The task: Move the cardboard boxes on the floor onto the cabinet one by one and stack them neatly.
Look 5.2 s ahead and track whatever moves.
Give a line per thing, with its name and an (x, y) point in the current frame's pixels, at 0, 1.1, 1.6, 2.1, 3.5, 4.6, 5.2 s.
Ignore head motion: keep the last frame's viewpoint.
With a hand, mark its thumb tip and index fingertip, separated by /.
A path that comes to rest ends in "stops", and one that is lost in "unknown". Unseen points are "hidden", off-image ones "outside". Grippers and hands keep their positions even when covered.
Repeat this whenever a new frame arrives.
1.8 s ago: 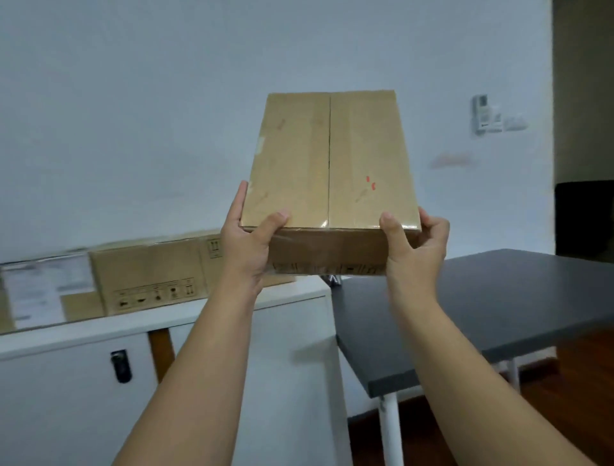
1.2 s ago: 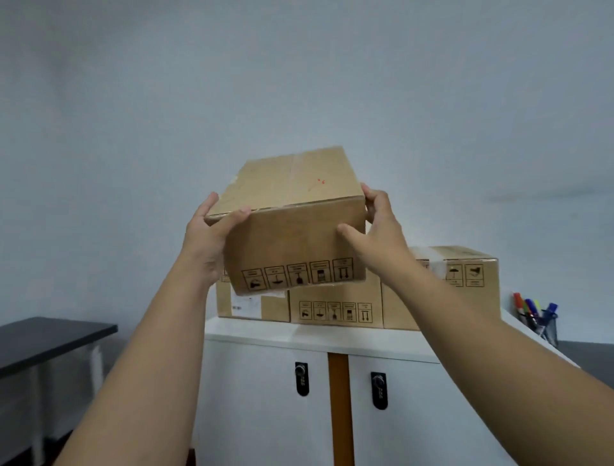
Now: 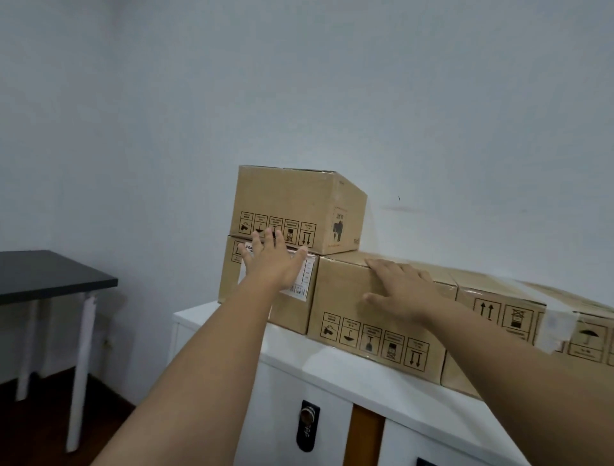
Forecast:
left hand: (305, 246)/(276, 228) (242, 243)/(243, 234) (284, 254)/(269, 218) outside unknown
right hand: (362, 291)/(366, 256) (312, 241)/(324, 230) (344, 271)/(354, 247) outside unknown

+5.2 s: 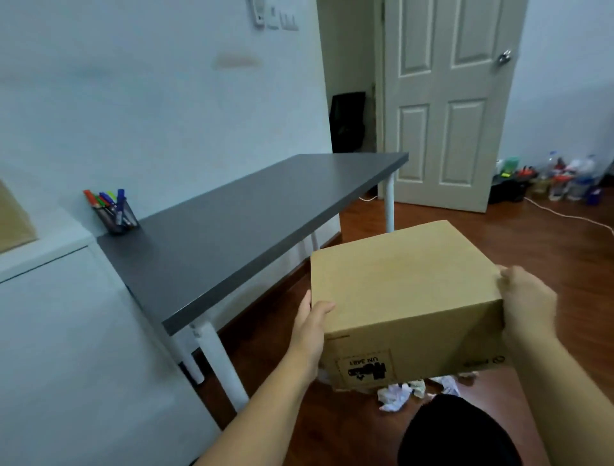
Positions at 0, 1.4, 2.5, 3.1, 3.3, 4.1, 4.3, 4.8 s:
PICO cardboard box with large shipping labels: (408, 303) outside outside outside outside stops
right hand: (507, 271)/(490, 273) outside outside outside outside (360, 210)/(366, 201) (386, 262)/(392, 256) (374, 345)/(378, 348)

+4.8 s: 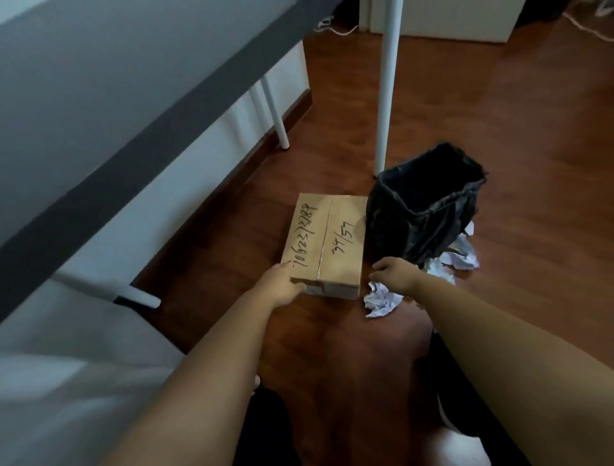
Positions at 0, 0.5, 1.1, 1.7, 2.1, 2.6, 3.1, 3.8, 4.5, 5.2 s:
cardboard box with handwritten numbers: (326, 243) (326, 240) (299, 262) (340, 295) (449, 271) hidden hidden hidden hidden hidden
left hand: (305, 285)/(299, 270) (293, 268)/(274, 264) (268, 229)/(253, 231) (292, 272)/(261, 246) (379, 285)/(307, 186) unknown
right hand: (369, 276)/(373, 275) (358, 278)/(356, 277) (338, 265)/(342, 260) (423, 313)/(440, 288) outside unknown

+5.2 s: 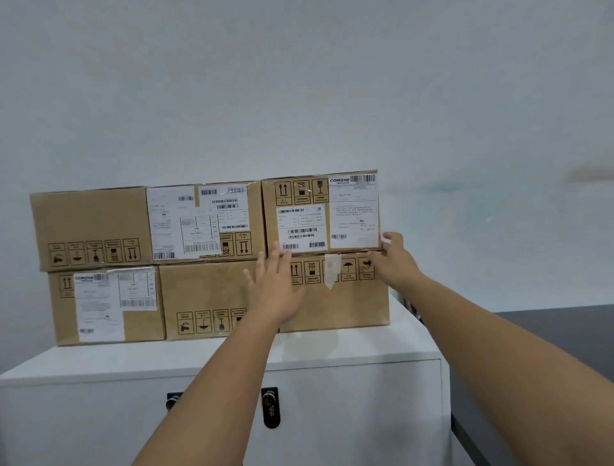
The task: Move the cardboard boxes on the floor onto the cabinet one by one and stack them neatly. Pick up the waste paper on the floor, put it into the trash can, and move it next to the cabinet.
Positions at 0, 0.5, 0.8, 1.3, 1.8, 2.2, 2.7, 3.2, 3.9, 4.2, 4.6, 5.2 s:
left hand: (303, 283)/(284, 244) (296, 289)/(270, 247) (298, 286)/(271, 247) (547, 328)/(513, 269) outside outside outside outside outside outside outside outside
right hand: (372, 252)/(384, 235) (375, 243)/(374, 242) (374, 256)/(391, 248) outside unknown

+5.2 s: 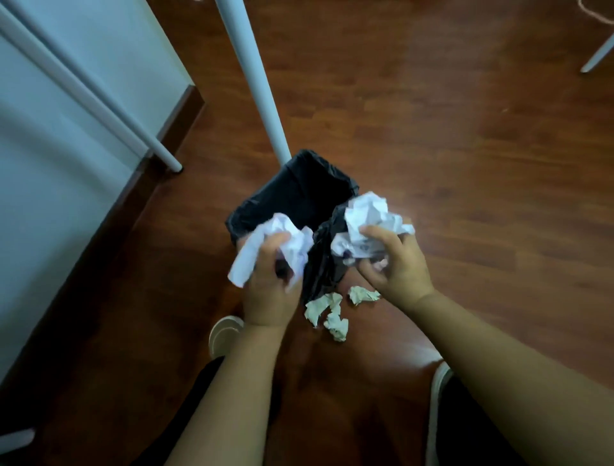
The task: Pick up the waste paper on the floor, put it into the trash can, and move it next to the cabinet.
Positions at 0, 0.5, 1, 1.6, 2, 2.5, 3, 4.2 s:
crumpled white paper: (369, 229) (306, 223) stops
large crumpled pale green paper: (328, 314) (328, 314) (336, 318) (341, 336) (289, 216) (281, 235) stops
small crumpled pale green paper: (364, 295) (364, 295) (357, 293) (389, 247) (316, 197) (321, 202) stops
curved crumpled white paper: (397, 280) (397, 280) (397, 280) (397, 280) (397, 280) (397, 280) (397, 280) (404, 249)
long crumpled white paper: (392, 233) (392, 233) (392, 233) (392, 233) (392, 233) (392, 233) (392, 233) (399, 200)
left hand: (301, 260)/(286, 233) (313, 304)/(317, 274) (343, 345)/(345, 304) (331, 340)/(344, 329) (290, 237)/(292, 202) (374, 273)/(384, 256) (389, 294)/(387, 273) (398, 241)/(398, 239)
right hand: (363, 256)/(364, 227) (376, 267)/(384, 226) (355, 309)/(346, 298) (383, 261)/(377, 257) (332, 196)/(321, 176) (416, 278)/(426, 265) (429, 261)/(429, 237) (422, 198)/(422, 199)

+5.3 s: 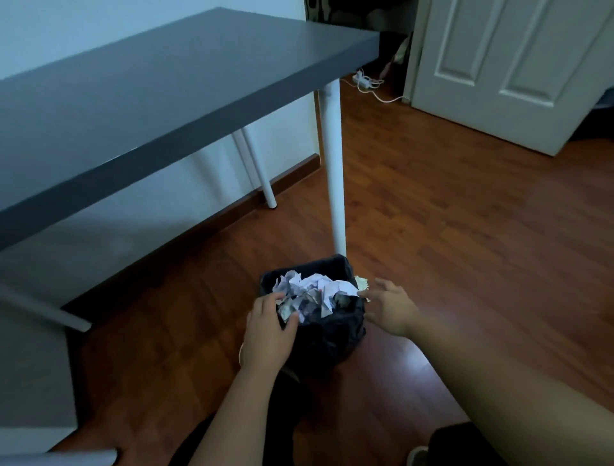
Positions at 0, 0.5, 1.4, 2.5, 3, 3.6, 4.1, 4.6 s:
trash can with black liner: (313, 312) (310, 303) (283, 261) (275, 272) (185, 340) outside outside outside
curved crumpled white paper: (291, 291) (248, 271) stops
long crumpled white paper: (332, 290) (302, 249) stops
crumpled pale yellow paper: (362, 283) (362, 283) (352, 278) outside stops
left hand: (296, 313)/(284, 294) (271, 323)/(268, 306) (260, 284)/(250, 277) (256, 309)/(238, 285) (114, 405)/(94, 355) outside outside outside
right hand: (364, 315)/(358, 290) (343, 284)/(345, 275) (354, 292)/(338, 275) (320, 230)/(316, 220) (252, 280)/(248, 297) outside outside outside

